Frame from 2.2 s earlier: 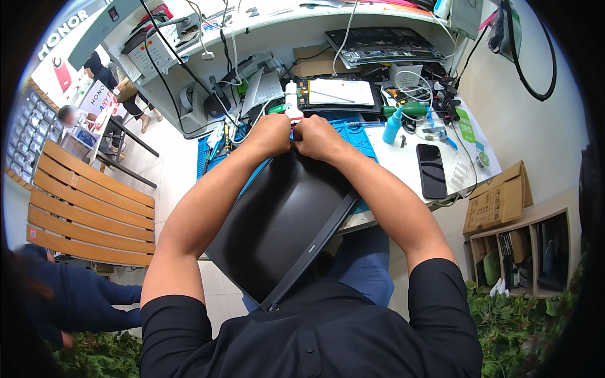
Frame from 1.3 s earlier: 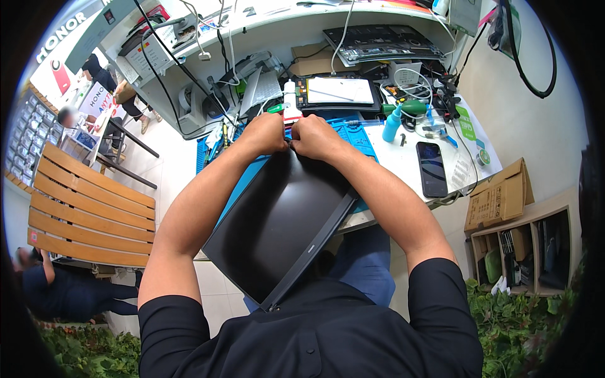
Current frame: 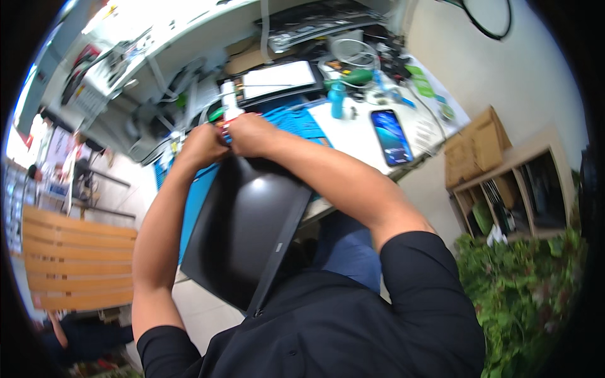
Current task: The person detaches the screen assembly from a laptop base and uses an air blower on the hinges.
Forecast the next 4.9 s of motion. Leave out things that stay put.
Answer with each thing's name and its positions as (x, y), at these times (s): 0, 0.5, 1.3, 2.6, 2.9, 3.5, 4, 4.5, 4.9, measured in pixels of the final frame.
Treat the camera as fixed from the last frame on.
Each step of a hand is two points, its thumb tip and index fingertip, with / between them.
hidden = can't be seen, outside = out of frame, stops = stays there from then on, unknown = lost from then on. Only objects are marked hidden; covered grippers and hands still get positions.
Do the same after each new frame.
left hand: (224, 153)/(221, 149) (225, 156)/(223, 150) (221, 165)/(222, 159) (236, 155)/(236, 148) (237, 156)/(235, 148) (235, 161)/(233, 154) (225, 170)/(224, 162) (221, 177)/(222, 170) (222, 177)/(222, 170)
right hand: (233, 147)/(232, 138) (239, 142)/(239, 139) (238, 140)/(240, 140) (252, 138)/(248, 139) (257, 137)/(253, 141) (252, 141)/(250, 143) (251, 142)/(250, 145) (240, 156)/(239, 156) (241, 154)/(240, 157)

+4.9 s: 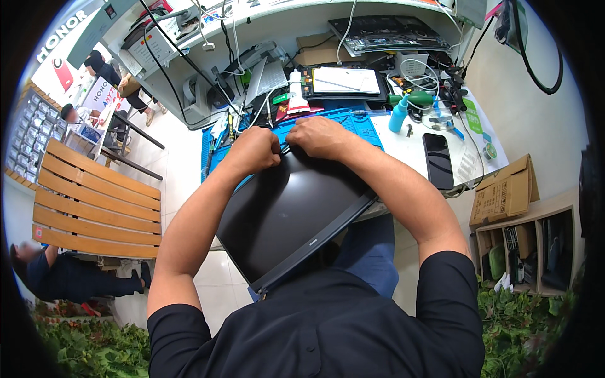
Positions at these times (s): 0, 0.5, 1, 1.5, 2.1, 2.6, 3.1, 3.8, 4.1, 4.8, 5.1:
left hand: (274, 159)/(275, 152) (269, 163)/(270, 156) (263, 168)/(264, 161) (264, 172)/(263, 164) (261, 170)/(262, 164) (261, 169)/(264, 163) (260, 171)/(261, 166) (257, 174)/(258, 167) (255, 174)/(257, 166) (255, 183)/(259, 176) (247, 186)/(251, 179)
right hand: (298, 142)/(295, 144) (295, 150)/(290, 150) (291, 152)/(287, 152) (290, 152)/(285, 153) (291, 153)/(288, 154) (281, 161)/(280, 159) (283, 159)/(282, 158) (285, 159)/(281, 159) (286, 156)/(282, 155) (290, 165)/(290, 162) (291, 166)/(291, 163)

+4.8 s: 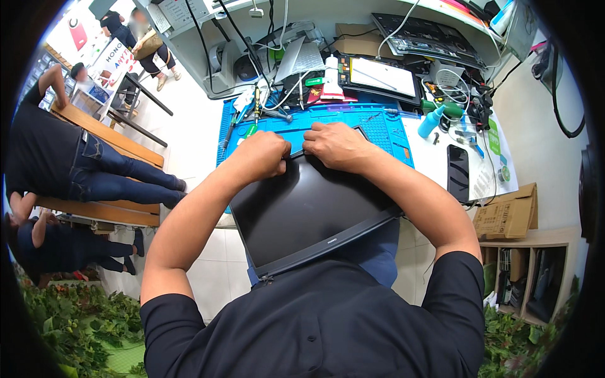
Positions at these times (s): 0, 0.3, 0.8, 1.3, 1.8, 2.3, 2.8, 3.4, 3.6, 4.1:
left hand: (276, 164)/(280, 157) (267, 166)/(271, 159) (263, 169)/(264, 164) (261, 170)/(262, 167) (259, 171)/(260, 168) (258, 172)/(261, 168) (257, 174)/(260, 170) stops
right hand: (315, 151)/(315, 148) (316, 152)/(316, 149) (310, 152)/(311, 149) (310, 155)/(313, 153) (300, 162)/(298, 158) stops

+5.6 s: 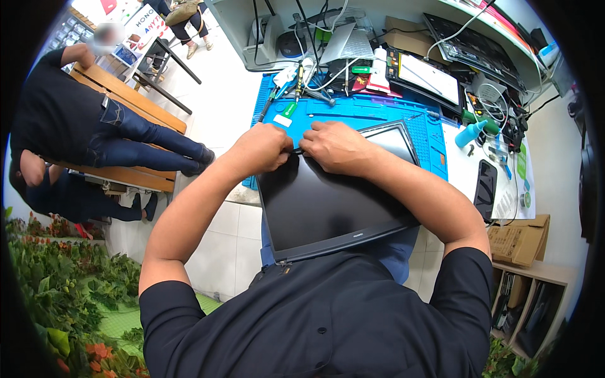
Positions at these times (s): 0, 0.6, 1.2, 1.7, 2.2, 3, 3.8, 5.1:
black laptop screen assembly: (335, 195) (334, 195) (335, 195) (335, 196) (337, 195) (334, 188) (346, 186) (338, 212)
left hand: (283, 156)/(286, 151) (278, 157)/(281, 153) (271, 160)/(276, 153) (263, 162)/(266, 154) (262, 163)/(263, 156) (274, 228)/(271, 198) (273, 137)/(283, 125) (306, 143)/(301, 128)
right hand: (312, 152)/(314, 149) (308, 153)/(312, 151) (302, 155)/(303, 152) (302, 155)/(305, 152) (295, 153)/(296, 151) (316, 137)/(318, 132) (374, 132)/(378, 129) (374, 135)/(376, 126)

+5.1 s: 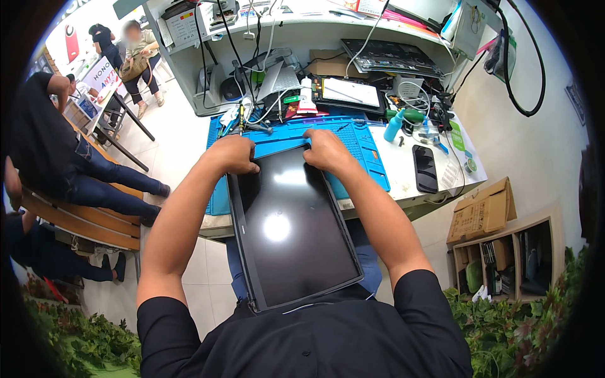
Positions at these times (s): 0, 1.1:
left hand: (253, 170)/(247, 159) (288, 146)/(289, 143)

